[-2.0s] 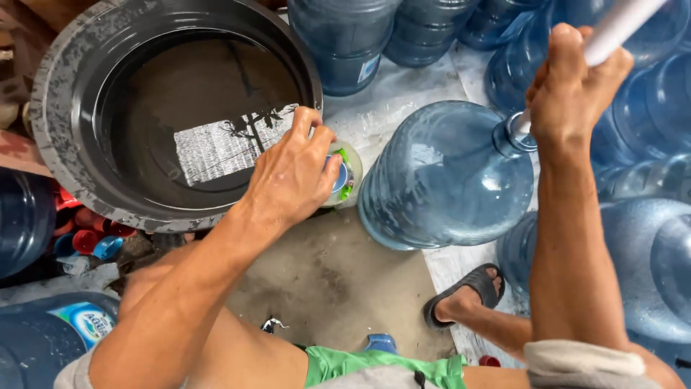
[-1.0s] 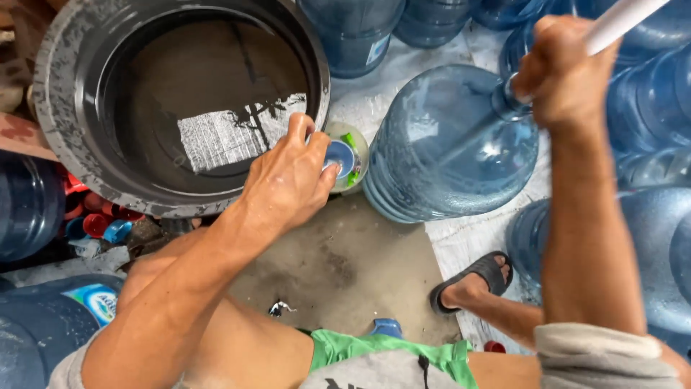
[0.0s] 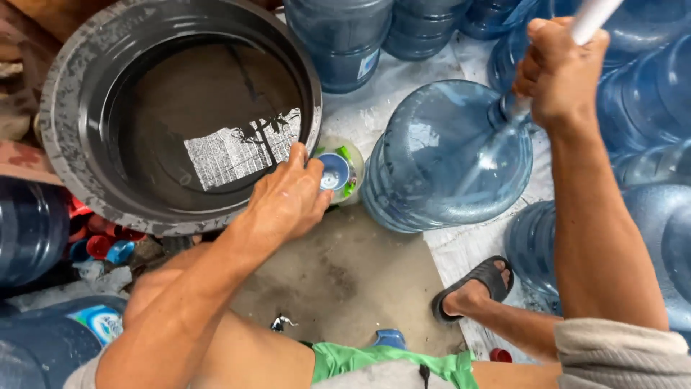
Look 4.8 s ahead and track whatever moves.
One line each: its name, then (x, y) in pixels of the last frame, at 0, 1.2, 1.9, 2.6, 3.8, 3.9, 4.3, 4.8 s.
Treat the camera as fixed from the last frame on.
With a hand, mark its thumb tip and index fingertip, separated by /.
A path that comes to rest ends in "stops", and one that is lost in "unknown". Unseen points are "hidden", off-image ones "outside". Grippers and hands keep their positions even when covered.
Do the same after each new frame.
blue water jug: (448, 157) (467, 138) (436, 158) stops
long white cleaning pole: (534, 86) (592, 64) (522, 100) (505, 96) (515, 94) (513, 90) (505, 100) (506, 94)
left hand: (330, 195)/(313, 179) (330, 197)/(311, 186) (342, 196)/(323, 186) (337, 200)/(320, 193) (340, 206)/(322, 193) stops
right hand: (536, 27)/(566, 59) (616, 10)/(593, 40) (519, 64)/(526, 62) (521, 30)/(519, 67) (581, 11)/(544, 51) (598, 28)/(553, 52) (592, 25)/(550, 61) (594, 13)/(550, 52)

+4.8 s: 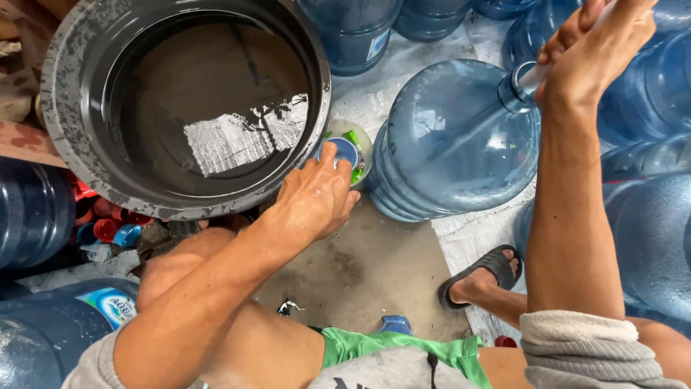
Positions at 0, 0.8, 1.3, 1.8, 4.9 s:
blue water jug: (456, 142) (456, 142) (452, 151) (455, 148) (503, 140)
long white cleaning pole: (537, 76) (541, 80) (537, 91) (543, 82) (629, 103)
left hand: (353, 196)/(335, 182) (353, 197)/(336, 180) (355, 199)/(336, 184) (353, 200)/(336, 185) (356, 173)/(347, 174)
right hand: outside/(587, 28) outside/(590, 25) outside/(588, 40) (660, 1)/(596, 42) (660, 64)/(645, 71)

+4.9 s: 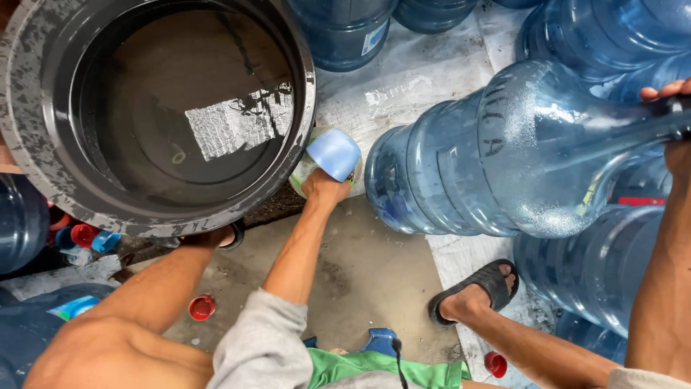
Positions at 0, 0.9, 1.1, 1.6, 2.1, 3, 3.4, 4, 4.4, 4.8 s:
blue water jug: (507, 157) (512, 163) (502, 174) (523, 212) (517, 205) (508, 200) (504, 208) (508, 204) (506, 208) (505, 209)
long white cleaning pole: (659, 126) (686, 140) (650, 152) (683, 187) (680, 211) (690, 194) outside outside outside outside
small blue plastic cup: (334, 155) (316, 167) stops
dark scrubbing sponge: hidden (318, 196) (328, 210) (372, 193) (380, 240) (395, 169) (434, 181) (428, 184) (452, 152) (441, 161)
left hand: (344, 184)/(335, 184) (328, 193)/(307, 183) (337, 209)/(307, 184) (378, 197)/(364, 173) (389, 244)/(373, 216) (403, 177)/(394, 144) (444, 191)/(438, 149) (438, 192)/(428, 152) (463, 166)/(452, 121) (451, 174)/(436, 128)
right hand: outside/(683, 89) (666, 125)/(683, 114) (670, 125)/(684, 118) outside outside outside (690, 198)/outside (686, 178)/(690, 172) (672, 185)/(678, 175) (671, 184)/(685, 180)

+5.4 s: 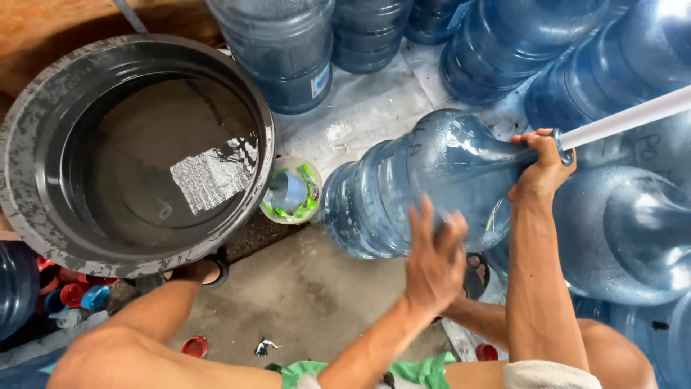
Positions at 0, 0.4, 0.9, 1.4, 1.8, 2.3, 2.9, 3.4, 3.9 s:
blue water jug: (430, 186) (429, 181) (432, 184) (429, 171) (422, 178) (427, 185) (427, 208) (432, 211) (435, 228)
long white cleaning pole: (581, 136) (588, 142) (587, 145) (584, 137) (578, 156) (587, 161) (587, 205) (594, 206) (598, 233)
dark scrubbing sponge: (443, 229) (432, 200) (465, 232) (447, 237) (439, 197) (418, 244) (410, 137) (419, 134) (365, 238)
left hand: (457, 246)/(459, 222) (452, 214)/(443, 184) (471, 250)/(494, 221) (455, 251)/(464, 229) (448, 215)/(460, 181) (439, 248)/(409, 214) (423, 149)/(407, 112) (428, 148)/(421, 112) (378, 246)/(359, 212)
right hand: (534, 139)/(538, 138) (535, 137)/(543, 137) (535, 143)/(542, 142) (521, 137)/(532, 142) (505, 144)/(519, 154) (518, 156)/(535, 159) (532, 194)/(547, 193) (545, 201)/(563, 192) (555, 208)/(564, 214)

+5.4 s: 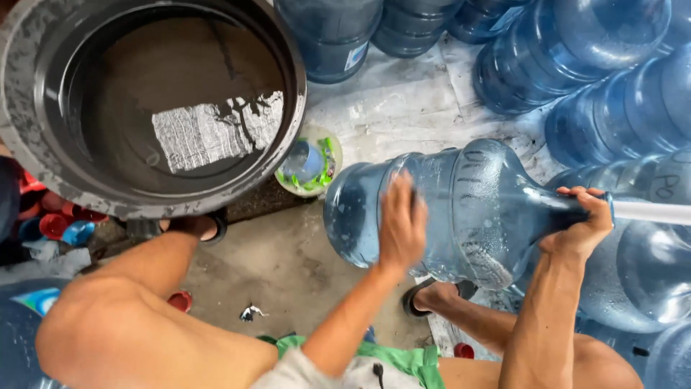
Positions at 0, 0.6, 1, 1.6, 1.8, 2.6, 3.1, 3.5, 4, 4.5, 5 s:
blue water jug: (451, 213) (458, 221) (477, 214) (465, 228) (455, 230) (458, 224) (465, 219) (463, 216) (463, 221) (470, 217) (470, 217)
long white cleaning pole: (626, 211) (635, 261) (643, 261) (630, 253) (622, 261) (625, 180) (626, 175) (624, 174) (632, 182) stops
small blue plastic cup: (303, 160) (303, 160) (303, 160) (303, 160) (303, 160) hidden hidden hidden (325, 167) (332, 145) (415, 132)
dark scrubbing sponge: (413, 200) (414, 203) (438, 200) (454, 170) (397, 163) (339, 162) (314, 161) (319, 161) (308, 162) (314, 168) (308, 158)
left hand: (421, 197)/(413, 173) (421, 208)/(407, 181) (442, 208)/(436, 181) (459, 179)/(462, 153) (405, 167)/(401, 150) (317, 165)/(310, 142) (319, 175)/(299, 153) (331, 173)/(308, 153) (319, 157)/(312, 161) (311, 153)/(307, 154) (324, 166)/(288, 148)
right hand: (583, 198)/(592, 194) (595, 232)/(600, 239) (606, 225)/(616, 232) (583, 245)/(597, 231) (570, 246)/(588, 230) (588, 184)/(595, 172) (594, 178)/(600, 168) (590, 177)/(594, 167) (596, 182)/(602, 174) stops

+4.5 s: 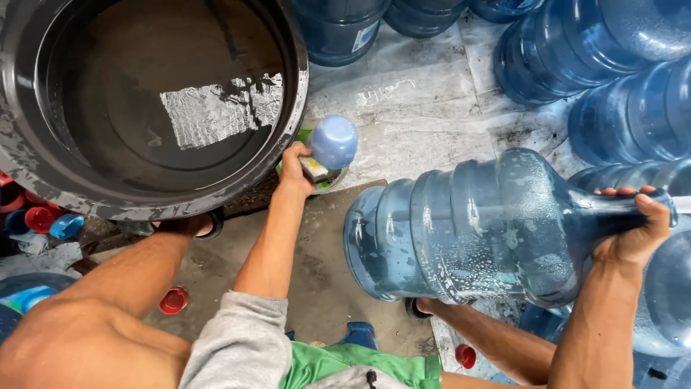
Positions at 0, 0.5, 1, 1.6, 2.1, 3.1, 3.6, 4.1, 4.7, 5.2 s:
blue water jug: (484, 230) (483, 230) (478, 231) (479, 228) (474, 220) (464, 233) (470, 234) (478, 224) (476, 218) (486, 240)
long white cleaning pole: (680, 205) (678, 211) (688, 211) outside outside (672, 221) (679, 231) (683, 240) (681, 246) (688, 289)
small blue plastic cup: (334, 142) (426, 128) stops
dark scrubbing sponge: (313, 169) (308, 154) (327, 150) (482, 195) (485, 252) (417, 157) (399, 165) (399, 186) (380, 228) (355, 206)
left hand: (311, 153)/(307, 153) (325, 164)/(286, 143) (333, 173)/(324, 148) (492, 211)/(468, 174) (485, 269)/(473, 222) (419, 166)/(421, 146) (404, 179)/(402, 148) (401, 197)/(393, 167) (390, 237)/(371, 212) (362, 213)/(350, 186)
right hand: (640, 201)/(647, 193) (641, 203)/(645, 196) (639, 205)/(645, 199) (637, 205)/(644, 204) (634, 200)/(634, 206) (616, 201)/(626, 204) (625, 207)/(629, 213) (637, 213)/(637, 220) (638, 210)/(644, 222) (638, 277)/(652, 254)

